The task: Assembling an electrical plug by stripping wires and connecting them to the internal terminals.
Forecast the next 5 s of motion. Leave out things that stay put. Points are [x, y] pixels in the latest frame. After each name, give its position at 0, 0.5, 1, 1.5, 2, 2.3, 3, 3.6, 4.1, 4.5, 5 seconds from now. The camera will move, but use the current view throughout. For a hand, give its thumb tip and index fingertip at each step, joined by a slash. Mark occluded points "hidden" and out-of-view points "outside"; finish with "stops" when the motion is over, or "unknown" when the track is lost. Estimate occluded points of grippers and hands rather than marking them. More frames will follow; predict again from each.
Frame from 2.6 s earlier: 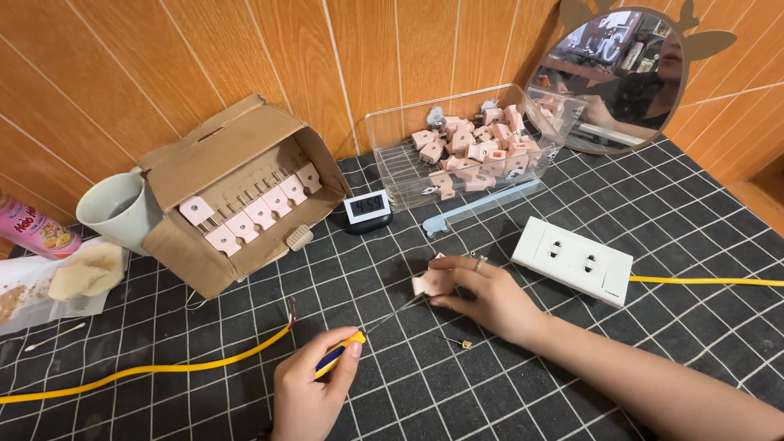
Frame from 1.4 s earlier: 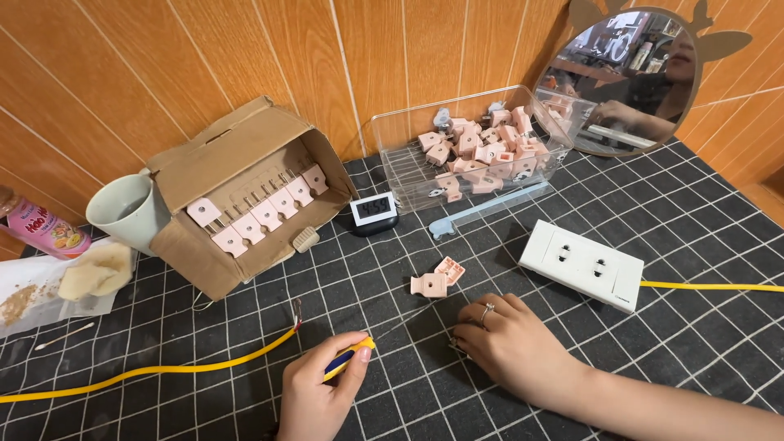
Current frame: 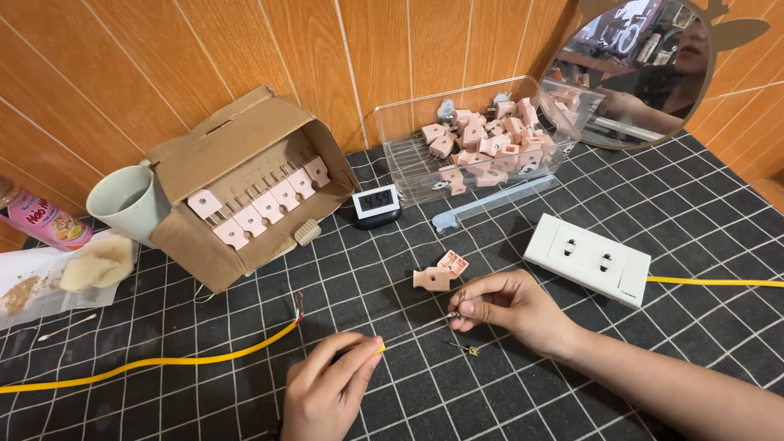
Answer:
yellow and blue screwdriver: [377, 348] [377, 346] [376, 346] [377, 346] [378, 342] [362, 336] [367, 346] [380, 357] [375, 353] stops
metal plug pin: [456, 315] [459, 315] [460, 313] [460, 311] [461, 309] [460, 297] [453, 325] stops
metal plug pin: [467, 349] [467, 349] [467, 349] [467, 349] [467, 349] [467, 349] [467, 349] [458, 309] stops
left hand: [378, 352]/[379, 339] [380, 356]/[379, 328] [367, 350]/[374, 329] [378, 356]/[375, 329] [378, 350]/[383, 332] [342, 328]/[361, 321] [350, 336]/[365, 328] [382, 362]/[383, 341] [381, 358]/[384, 346] [366, 358]/[385, 334] [359, 350]/[373, 336]
right hand: [464, 311]/[451, 305] [462, 316]/[453, 309] [462, 316]/[454, 306] [461, 314]/[455, 306] [461, 312]/[455, 304] [459, 309]/[455, 301] [457, 339]/[455, 326] [463, 307]/[451, 301] [461, 313]/[453, 313] [462, 314]/[457, 311] [461, 321]/[455, 315]

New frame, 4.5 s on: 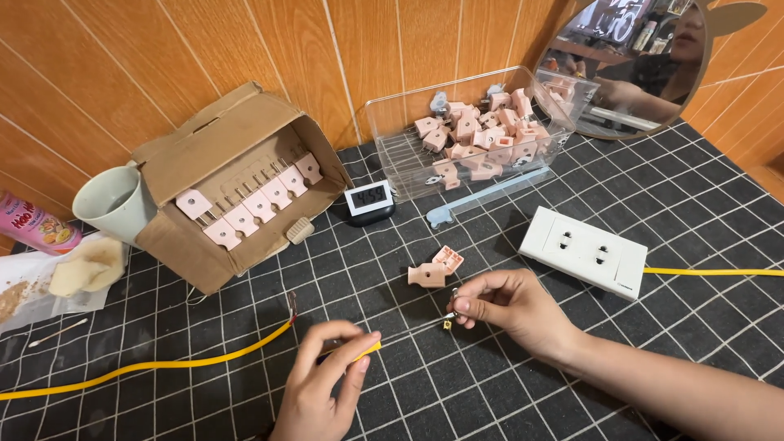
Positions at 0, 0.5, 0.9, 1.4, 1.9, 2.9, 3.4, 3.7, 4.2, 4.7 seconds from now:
yellow and blue screwdriver: [371, 349] [368, 350] [369, 352] [373, 345] [360, 333] [364, 343] stops
metal plug pin: [453, 306] [452, 308] [452, 307] [453, 300] [459, 285] [453, 298] [446, 322] [441, 342] [438, 358] [441, 355]
yellow electrical cable: [154, 365] [154, 365] [154, 365] [154, 365] [154, 365] [145, 366] [201, 384] [218, 386] [220, 388] [229, 392]
left hand: [360, 358]/[379, 333] [353, 349]/[367, 334] [346, 341]/[368, 331] [372, 357]/[378, 334] [361, 338]/[358, 322] [258, 347]/[271, 351] [378, 369]/[384, 356] [397, 388]/[406, 374] [385, 384]/[405, 371] [407, 395]/[417, 387]
right hand: [457, 309]/[452, 307] [456, 317]/[450, 311] [454, 318]/[449, 313] [457, 301]/[452, 300] [464, 291]/[459, 284] [455, 302]/[447, 300] [450, 325]/[442, 325] [442, 342]/[436, 342] [441, 361]/[436, 359] [442, 351]/[436, 353]

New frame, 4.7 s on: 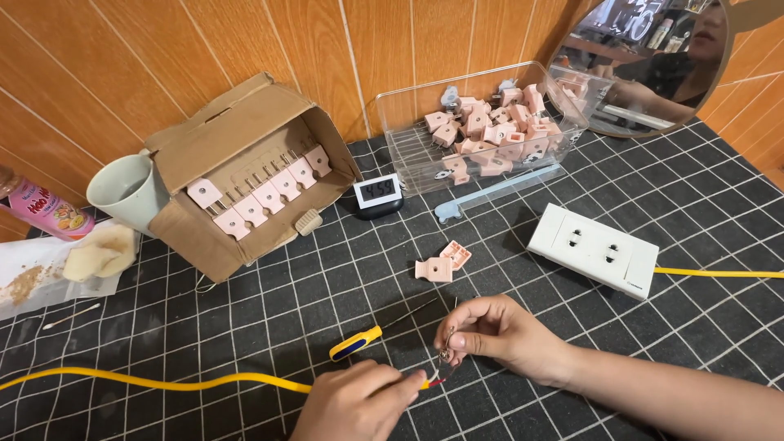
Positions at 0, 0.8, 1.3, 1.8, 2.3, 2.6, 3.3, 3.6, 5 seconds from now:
yellow and blue screwdriver: [371, 334] [366, 322] [371, 349] [377, 352] [385, 363] [381, 359] [381, 336] [393, 384] [384, 377]
metal plug pin: [456, 304] hidden hidden hidden hidden hidden hidden hidden [449, 329]
metal plug pin: [447, 348] [460, 309] [457, 312] [459, 314] [459, 315] [459, 313] [458, 308] [457, 311] [429, 298]
left hand: [412, 387]/[422, 379] [362, 346]/[364, 319] [360, 348]/[370, 338] [373, 365]/[373, 341] [395, 375]/[399, 366] [389, 392]/[378, 333] [374, 351]/[383, 328] [406, 373]/[398, 372] [400, 372]/[397, 367]
right hand: [448, 344]/[442, 345] [458, 303]/[457, 307] [459, 308]/[457, 310] [461, 309]/[460, 311] [457, 310]/[461, 315] [458, 309]/[461, 313] [458, 305]/[458, 311] [461, 305]/[455, 307] [454, 340]/[434, 322]

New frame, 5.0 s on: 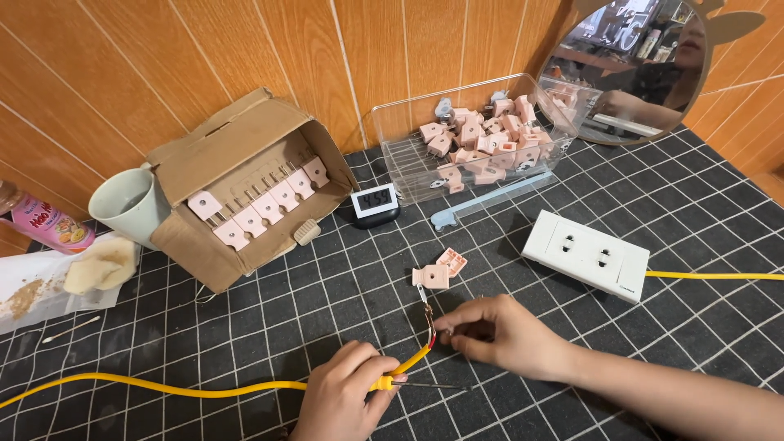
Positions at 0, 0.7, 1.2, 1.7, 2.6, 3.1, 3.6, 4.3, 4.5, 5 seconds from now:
yellow and blue screwdriver: [383, 383] [393, 391] [396, 396] [386, 390] [363, 357] [368, 357] [370, 363] [373, 353] [325, 313] [326, 320]
metal plug pin: [446, 333] [447, 322] [447, 331] [452, 326] [449, 324] [450, 326] [447, 327] [447, 326] [448, 324] [424, 307]
metal plug pin: [426, 304] [436, 314] [433, 327] [432, 309] [433, 313] [432, 310] [436, 313] [437, 314] [433, 314] [417, 298]
yellow electrical cable: [239, 391] [245, 390] [247, 391] [242, 390] [238, 384] [238, 378] [238, 376] [238, 376] [232, 380] [223, 380]
left hand: [399, 378]/[396, 373] [405, 386]/[401, 379] [402, 388]/[403, 382] [398, 388]/[401, 382] [353, 360]/[361, 342] [367, 372]/[373, 365] [367, 374]/[367, 354] [361, 370]/[372, 350] [327, 320]/[328, 302] [390, 366]/[395, 352]
right hand: [451, 345]/[432, 327] [455, 324]/[441, 310] [451, 336]/[444, 330] [454, 327]/[442, 323] [453, 331]/[443, 328] [452, 332]/[440, 328] [450, 332]/[441, 330] [451, 331]/[443, 327] [451, 331]/[444, 326] [455, 306]/[437, 281]

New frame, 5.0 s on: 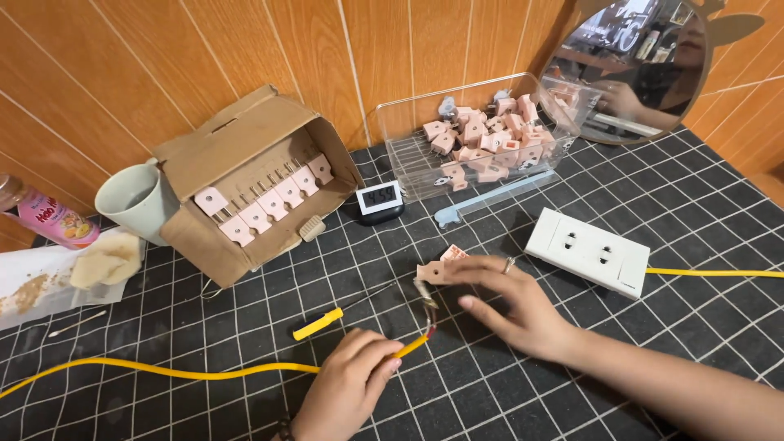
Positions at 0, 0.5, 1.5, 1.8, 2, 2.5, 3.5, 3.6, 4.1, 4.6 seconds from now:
pink plug casing half: [432, 272] [436, 312] [438, 344] [442, 344] [447, 343] [459, 305] [454, 316] [455, 317] [454, 319] [453, 324]
metal plug pin: [430, 303] [426, 300] [407, 321] [404, 299] [396, 305] [432, 293] [454, 304] stops
metal plug pin: [423, 294] [421, 293] [399, 319] [398, 295] [389, 303] [426, 287] [445, 304] stops
yellow electrical cable: [233, 374] [229, 381] [233, 395] [238, 398] [235, 397] [248, 399] [251, 412] [252, 412] [255, 414] [265, 416]
left hand: [396, 360]/[402, 347] [397, 362]/[403, 349] [401, 377]/[408, 364] [405, 376]/[417, 352] [401, 370]/[412, 364] [406, 381]/[426, 340] [400, 380]/[429, 352] [399, 381]/[429, 353] [402, 385]/[430, 355] [419, 393]/[444, 365]
right hand: [462, 301]/[444, 277] [460, 316]/[434, 306] [440, 355]/[430, 303] [428, 361]/[429, 314] [442, 355]/[429, 332] [453, 314]/[432, 298] [447, 334]/[430, 304] [446, 337]/[429, 305] [449, 323]/[428, 325] [451, 322]/[425, 316]

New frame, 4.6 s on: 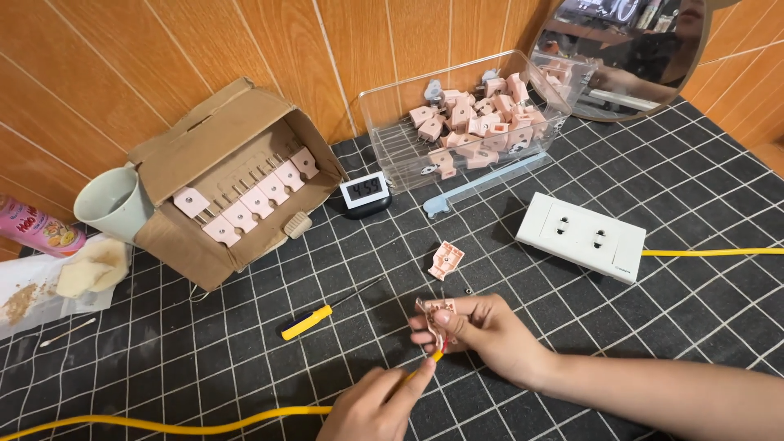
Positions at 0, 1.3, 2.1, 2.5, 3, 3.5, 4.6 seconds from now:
pink plug casing half: [441, 318] [446, 346] [444, 332] [459, 294] [455, 299] [445, 363] [458, 322]
pink plug casing half: [445, 260] [445, 260] [445, 260] [445, 260] [445, 260] [450, 258] [444, 331]
yellow electrical cable: [249, 421] [249, 418] [246, 416] [260, 393] [261, 399] [440, 421] [245, 408]
left hand: [408, 389]/[432, 361] [432, 327]/[432, 325] [424, 320]/[420, 300] [414, 363]/[441, 332] [413, 374]/[450, 334] [424, 287]/[462, 263] [445, 363]/[446, 323]
right hand: [437, 317]/[412, 311] [433, 341]/[415, 351] [434, 333]/[416, 344] [454, 283]/[433, 288] [449, 293]/[429, 299] [436, 364]/[425, 378] [443, 317]/[434, 336]

